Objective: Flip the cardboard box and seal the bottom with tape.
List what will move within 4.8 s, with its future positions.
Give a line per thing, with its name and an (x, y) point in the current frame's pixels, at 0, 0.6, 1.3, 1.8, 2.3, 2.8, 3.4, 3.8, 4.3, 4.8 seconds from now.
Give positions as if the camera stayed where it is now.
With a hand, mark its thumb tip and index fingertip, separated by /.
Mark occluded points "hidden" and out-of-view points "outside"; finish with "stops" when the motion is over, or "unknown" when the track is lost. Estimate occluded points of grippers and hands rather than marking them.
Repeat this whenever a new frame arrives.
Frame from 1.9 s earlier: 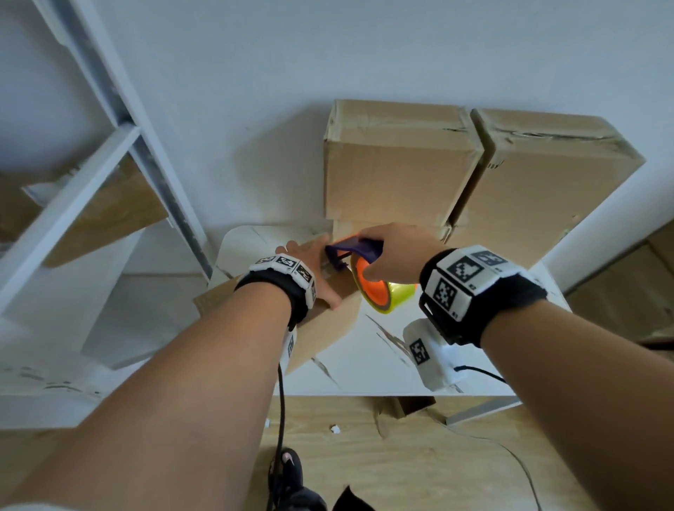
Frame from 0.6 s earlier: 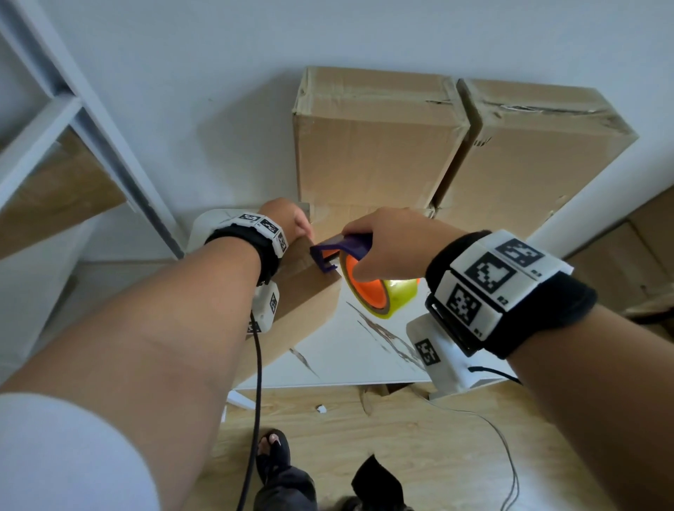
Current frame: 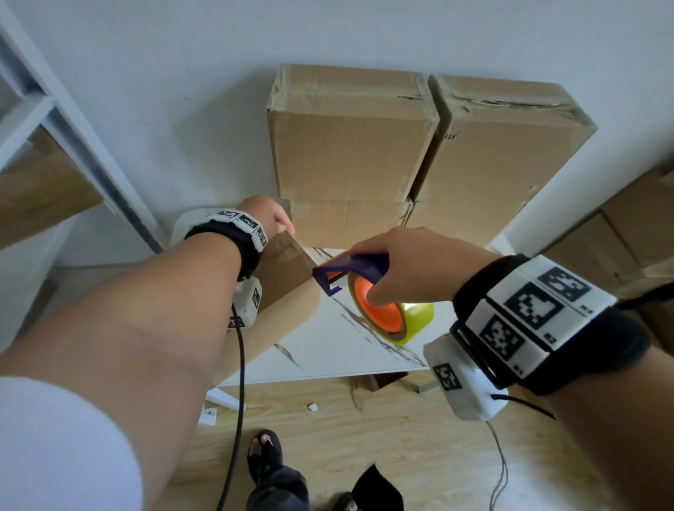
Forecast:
small cardboard box: (258, 300) (257, 300) (254, 302) (272, 312) (279, 316) (278, 316) (300, 286) stops
purple and orange tape dispenser: (375, 296) (364, 284) (361, 273) (386, 291) (383, 265) (377, 251) (360, 240) (352, 220) (372, 215) (403, 236)
left hand: (285, 224)/(293, 231) (284, 224)/(294, 230) (303, 237)/(297, 235) (299, 235)/(285, 232) (312, 242)/(310, 241) (289, 230)/(320, 231) (246, 234)/(242, 231) (287, 199)/(296, 210) (315, 193)/(322, 195) (351, 206)/(363, 200)
right hand: (366, 288)/(349, 274) (352, 264)/(343, 261) (345, 250)/(335, 249) (380, 268)/(376, 264) (384, 249)/(395, 247) (384, 239)/(392, 236) (365, 226)/(373, 223) (362, 216)/(364, 187) (385, 222)/(387, 171) (408, 235)/(391, 187)

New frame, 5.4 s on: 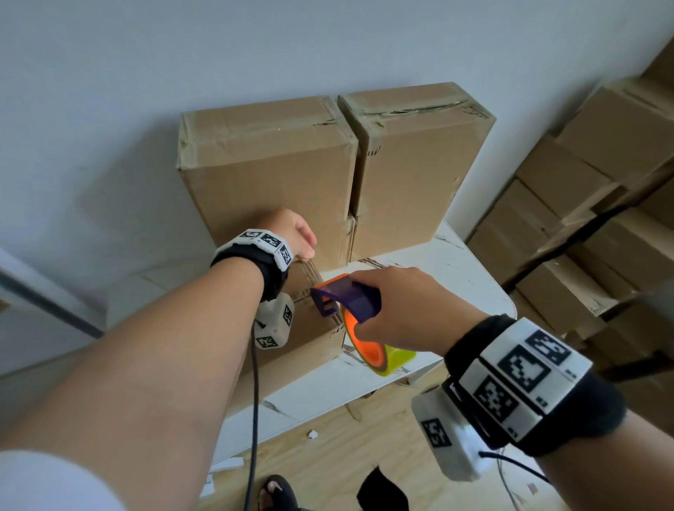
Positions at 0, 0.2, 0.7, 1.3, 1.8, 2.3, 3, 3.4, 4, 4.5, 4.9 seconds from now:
purple and orange tape dispenser: (360, 321) (359, 316) (359, 313) (361, 313) (353, 311) (364, 322) (407, 372) (390, 351) (383, 324) (377, 325) (390, 286)
left hand: (310, 258)/(313, 247) (311, 255)/(315, 246) (310, 258)/(313, 246) (298, 258)/(312, 266) (310, 273)/(317, 274) (312, 276)/(316, 276) stops
right hand: (357, 322)/(345, 299) (350, 314)/(342, 293) (346, 311)/(341, 288) (346, 305)/(347, 291) (332, 298)/(342, 284) (345, 304)/(354, 295) (393, 360)/(385, 349) (376, 330)/(374, 331) (371, 306)/(363, 300) (370, 326)/(356, 312) (387, 289)/(387, 293)

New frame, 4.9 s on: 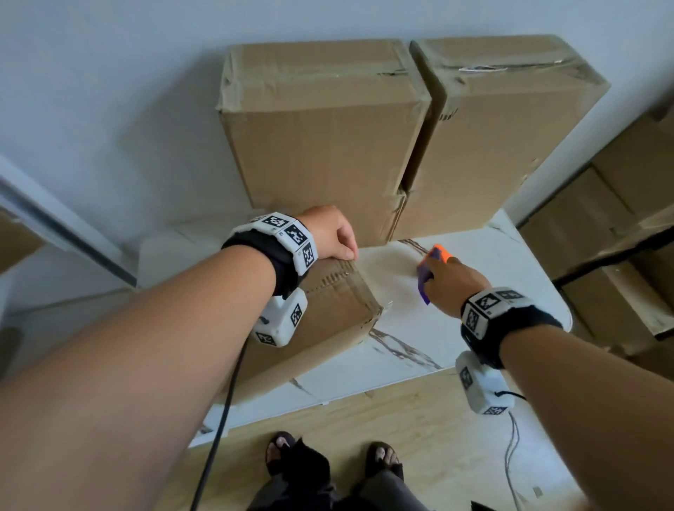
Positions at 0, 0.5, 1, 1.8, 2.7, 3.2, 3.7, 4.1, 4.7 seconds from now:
small cardboard box: (305, 325) (304, 319) (314, 320) (308, 313) (308, 312) (298, 322) (252, 329) (168, 286) (179, 225)
purple and orange tape dispenser: (435, 274) (427, 268) (430, 248) stops
left hand: (354, 254)/(356, 255) (351, 254)/(357, 252) (353, 255)/(357, 252) (339, 234)/(344, 239) (344, 237)/(343, 236) (256, 265)/(257, 255) (185, 316)/(144, 325) (99, 284)/(51, 278) (121, 237)/(103, 218)
right hand: (431, 277)/(429, 280) (416, 282)/(408, 267) (360, 282)/(379, 294) (372, 290)/(377, 305) (374, 296)/(377, 316) (381, 297)/(387, 303) (335, 304)/(334, 314) (254, 271)/(253, 282) (243, 228)/(240, 221)

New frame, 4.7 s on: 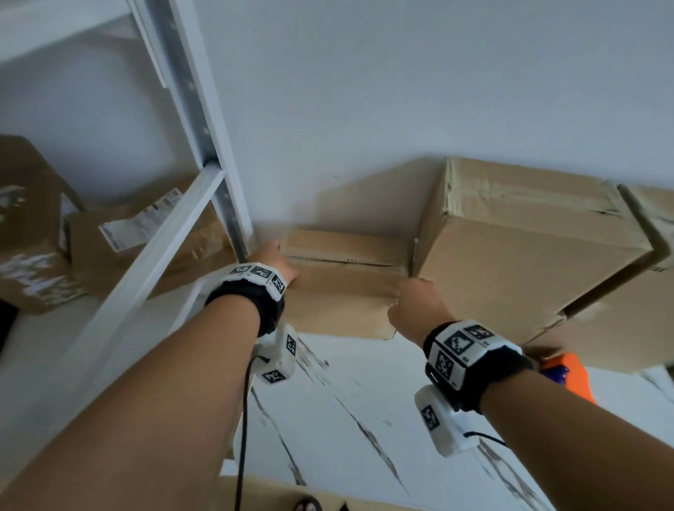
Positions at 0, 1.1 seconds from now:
left hand: (293, 274)/(282, 253) (327, 288)/(309, 236)
right hand: (404, 305)/(396, 294) (394, 288)/(378, 285)

